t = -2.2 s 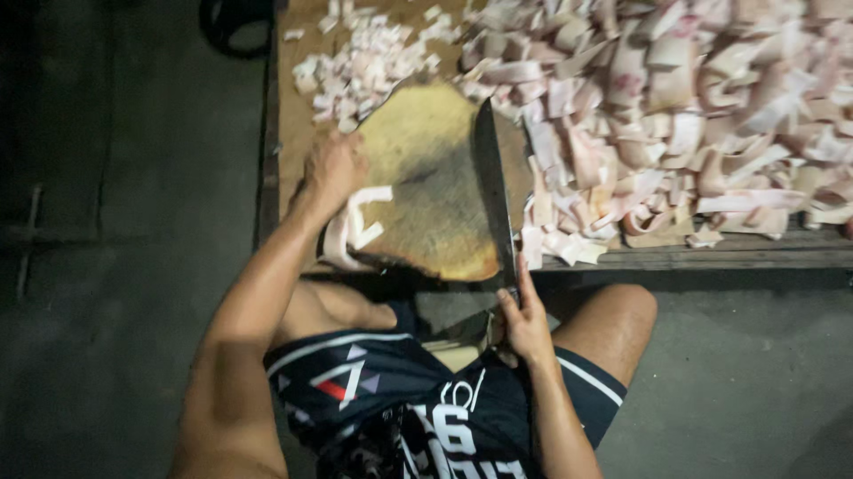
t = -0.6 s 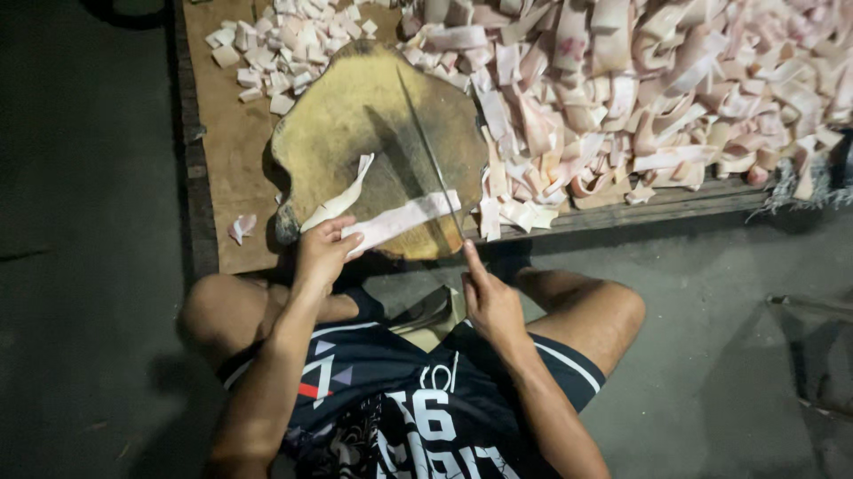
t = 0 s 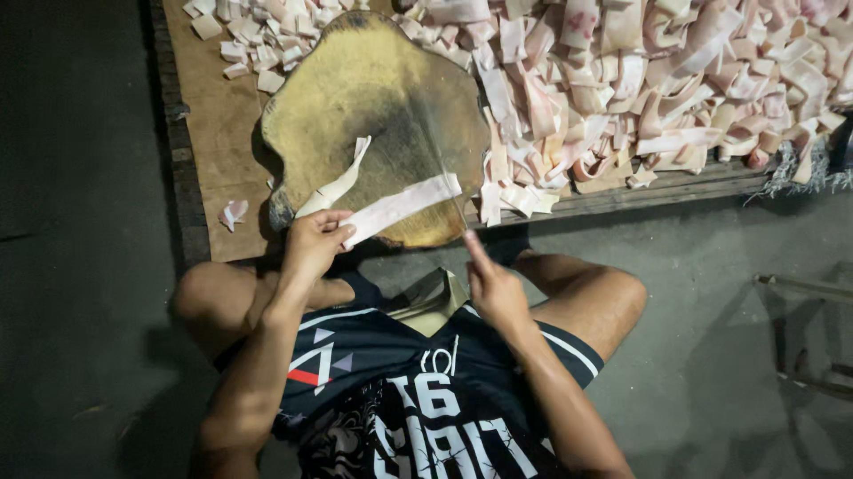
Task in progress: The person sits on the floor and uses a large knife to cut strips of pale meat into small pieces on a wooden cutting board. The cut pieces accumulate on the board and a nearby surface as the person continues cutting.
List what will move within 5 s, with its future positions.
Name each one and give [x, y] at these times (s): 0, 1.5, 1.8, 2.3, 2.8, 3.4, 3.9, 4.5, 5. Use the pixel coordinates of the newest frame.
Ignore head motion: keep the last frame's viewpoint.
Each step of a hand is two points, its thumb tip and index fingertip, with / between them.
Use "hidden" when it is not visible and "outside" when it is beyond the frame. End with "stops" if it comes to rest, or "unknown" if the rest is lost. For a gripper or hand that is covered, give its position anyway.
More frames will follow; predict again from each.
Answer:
large machete knife: [443, 166] [421, 182] [470, 136] [424, 158] [468, 123] [487, 120] [462, 119] [456, 128] [430, 157]
wide pale pink meat strip: [397, 208] [398, 213] [403, 214] [406, 205] [407, 221] [412, 208] [410, 220] [417, 223] [411, 214]
left hand: [354, 230]/[353, 220] [363, 225]/[365, 220] [365, 227]/[365, 219] [370, 220]/[371, 214] [373, 225]/[373, 221] [378, 223]/[382, 219] [386, 224]/[388, 222] [394, 222]/[394, 218] [398, 221]/[399, 217]
right hand: [474, 274]/[476, 234] [477, 286]/[474, 246] [495, 251]/[503, 208] [468, 275]/[465, 232] [496, 291]/[501, 250] [497, 293]/[509, 251] [497, 284]/[506, 240] [489, 280]/[496, 238] [462, 274]/[467, 234]

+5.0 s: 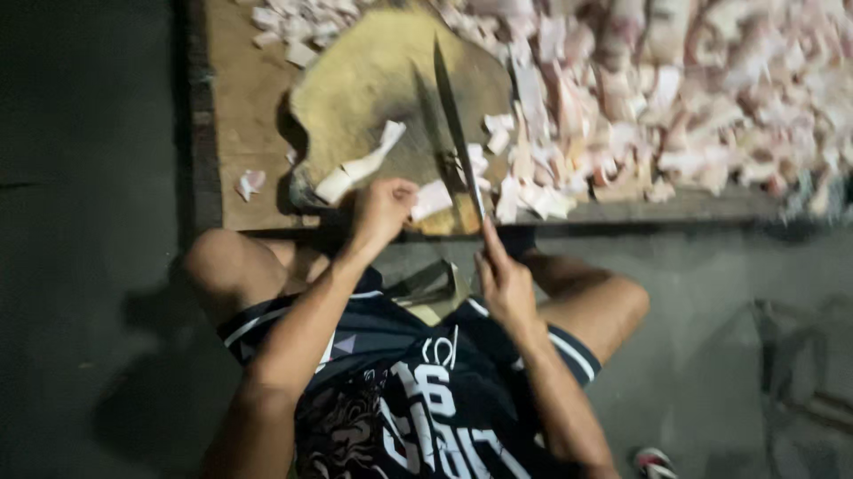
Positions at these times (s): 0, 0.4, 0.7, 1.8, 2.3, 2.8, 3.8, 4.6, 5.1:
large machete knife: [461, 144] [449, 147] [448, 143] [431, 167] [508, 148] [577, 150] [468, 176] [487, 170] [486, 167]
thin white meat strip: [363, 166] [363, 166] [363, 166] [363, 166] [363, 166] [363, 166] [363, 166] [424, 181] [435, 165]
handful of pink meat pieces: hidden hidden hidden [471, 167] [465, 174] [470, 123] hidden hidden hidden
left hand: [417, 205]/[418, 201] [417, 203]/[416, 197] [414, 199]/[414, 191] [373, 217]/[360, 207] [464, 213]/[442, 165] [473, 144]/[477, 128] [343, 79]/[328, 82] [409, 180]/[393, 165] [423, 166]/[407, 130]
right hand: [479, 264]/[489, 225] [474, 293]/[479, 252] [475, 276]/[483, 234] [456, 288]/[462, 243] [502, 274]/[524, 235] [536, 269]/[568, 239] [486, 255]/[488, 223] [496, 242]/[481, 235] [500, 244]/[488, 225]

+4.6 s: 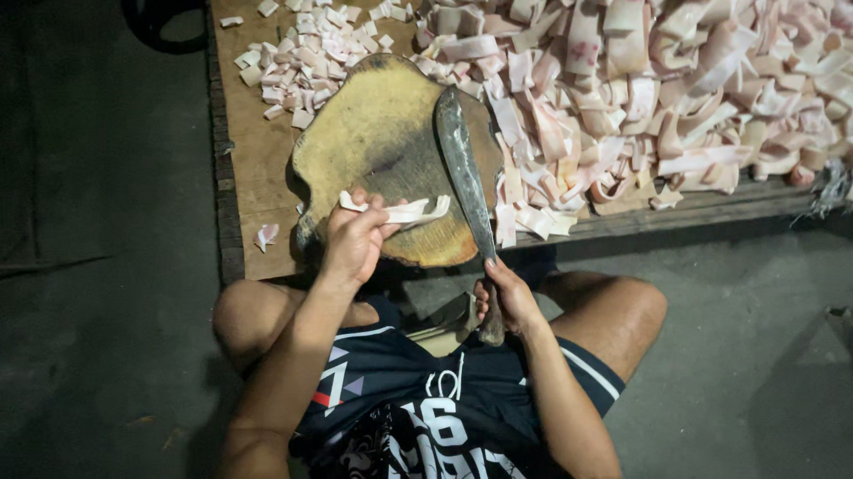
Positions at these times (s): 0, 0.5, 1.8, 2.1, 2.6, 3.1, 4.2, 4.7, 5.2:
large machete knife: [471, 193] [470, 190] [440, 204] [432, 200] [439, 202] [424, 184] [422, 182] [404, 220] [397, 211]
thin white meat strip: [397, 212] [398, 196] [419, 229] [418, 227] [417, 230] [416, 227] [413, 240] [393, 264] [376, 245]
left hand: [382, 212]/[365, 201] [386, 199]/[366, 169] [403, 246]/[390, 232] [394, 243]/[387, 237] [395, 250]/[388, 240] [397, 253]/[393, 243] [408, 265]/[402, 254] [399, 262]/[390, 248] [369, 242]/[360, 223]
right hand: [489, 262]/[476, 256] [493, 262]/[483, 246] [477, 314]/[476, 273] [475, 306]/[475, 267] [477, 301]/[475, 260] [471, 314]/[468, 278] [462, 325]/[466, 284] [449, 315]/[443, 275] [438, 307]/[432, 271]

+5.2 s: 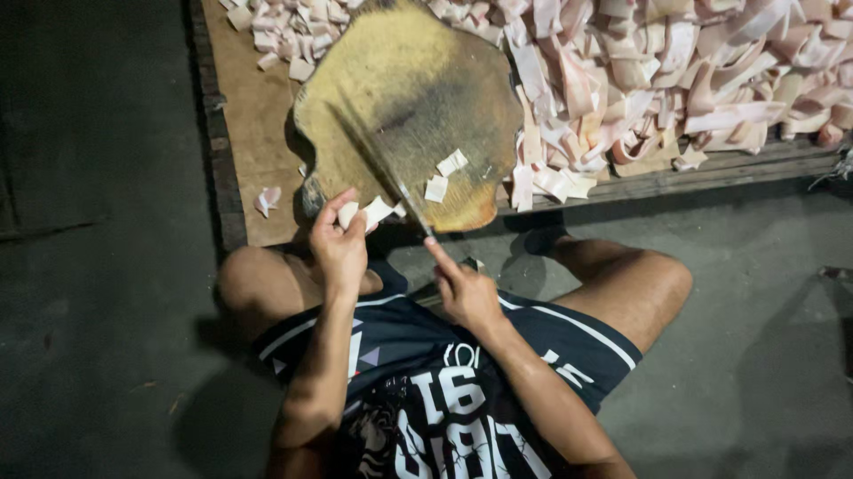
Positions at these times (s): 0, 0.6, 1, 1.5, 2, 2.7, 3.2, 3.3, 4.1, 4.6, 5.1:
large machete knife: [392, 176] [441, 149] [391, 183] [396, 164] [398, 144] [373, 168] [376, 146] [374, 166] [559, 134] [632, 112] [642, 112]
thin white meat strip: [369, 213] [394, 194] [383, 199] [383, 197] [383, 194] [379, 192] [379, 191] [379, 191] hidden hidden hidden
handful of white meat squares: hidden hidden hidden hidden hidden hidden [412, 172] [412, 172] [411, 148] [315, 74] hidden
left hand: [362, 209]/[352, 189] [384, 206]/[388, 181] [363, 214]/[351, 191] [356, 212]/[348, 208] [355, 203]/[347, 199] [359, 204]/[357, 200] [342, 207]/[345, 202] [337, 211]/[341, 206] [406, 165]/[410, 153] [409, 128]/[425, 130] [420, 26]/outside
right hand: [436, 276]/[430, 239] [465, 278]/[471, 239] [439, 288]/[430, 246] [445, 280]/[442, 239] [454, 286]/[451, 251] [439, 286]/[428, 247] [446, 301]/[442, 261] [436, 296]/[429, 255] [530, 253]/[562, 217] [569, 238]/[611, 210] [578, 240]/[618, 210]

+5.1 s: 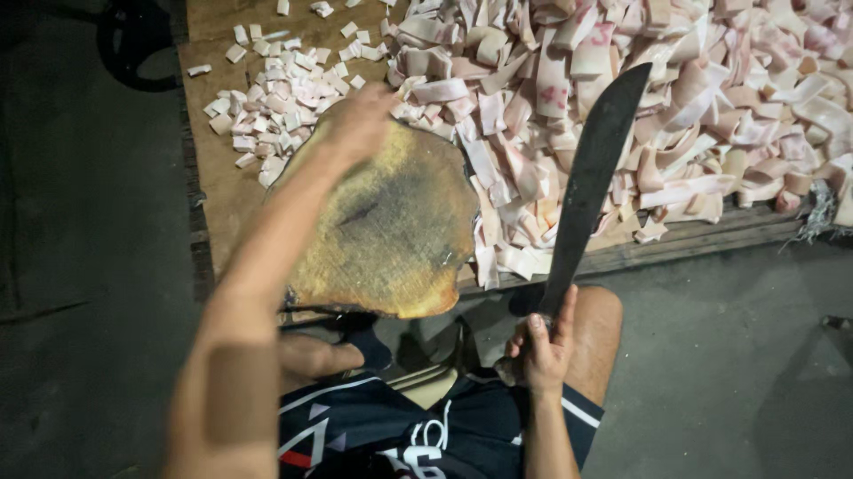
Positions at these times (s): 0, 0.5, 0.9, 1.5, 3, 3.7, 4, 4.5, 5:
large machete knife: [585, 200] [555, 204] [554, 205] [528, 194] [447, 249] [466, 260] [467, 237] [427, 231] [414, 228]
curled pink meat strip: [439, 90] [447, 97] [401, 156] hidden [363, 238] [342, 232] [333, 229] stops
bunch of pale meat strips: hidden hidden [438, 114] [439, 110] [328, 253] [286, 275] stops
short pink meat strip: hidden hidden hidden hidden hidden [363, 281] [425, 249] [422, 251] [415, 249]
left hand: [378, 126]/[390, 99] [441, 108]/[437, 79] [388, 167]/[387, 147] [453, 134]/[421, 96] [339, 253]/[336, 233] [365, 262]/[361, 246] [405, 244]/[408, 245] [395, 256]/[396, 249] [391, 260]/[391, 253]
right hand: [532, 325]/[573, 293] [520, 319]/[552, 287] [520, 316]/[551, 282] [507, 309]/[535, 273] [455, 349]/[474, 303] [476, 330]/[477, 303] [474, 329]/[491, 293] [451, 333]/[455, 293] [455, 332]/[450, 292]

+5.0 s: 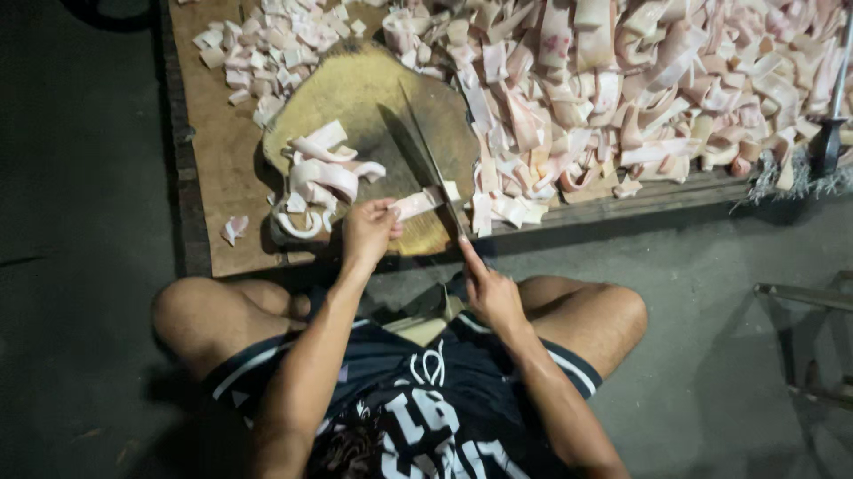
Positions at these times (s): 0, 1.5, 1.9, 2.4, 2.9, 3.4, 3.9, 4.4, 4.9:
large machete knife: [435, 170] [435, 163] [423, 195] [407, 179] [520, 135] [503, 154] [468, 177] [477, 164] [477, 189]
curled pink meat strip: [328, 177] [328, 177] [328, 177] [328, 177] [328, 177] [328, 177] [328, 177] [328, 177] [399, 153]
bunch of pale meat strips: [315, 189] [315, 189] [315, 189] [315, 189] [315, 189] [315, 189] [315, 189] [315, 189] [389, 169]
short pink meat strip: [424, 201] [431, 210] [434, 204] [441, 189] [446, 187] hidden hidden hidden hidden
left hand: [397, 213]/[396, 207] [401, 213]/[405, 213] [402, 211]/[403, 202] [393, 210]/[384, 200] [462, 183]/[448, 166] [314, 66]/[307, 51] [352, 120]/[363, 107] [343, 155]/[331, 142] [392, 120]/[379, 107]
right hand: [471, 277]/[469, 235] [472, 287]/[476, 248] [450, 283]/[450, 245] [443, 290]/[444, 248] [501, 272]/[526, 237] [504, 273]/[521, 238] [483, 272]/[494, 238] [486, 258]/[501, 223] [490, 263]/[500, 226]

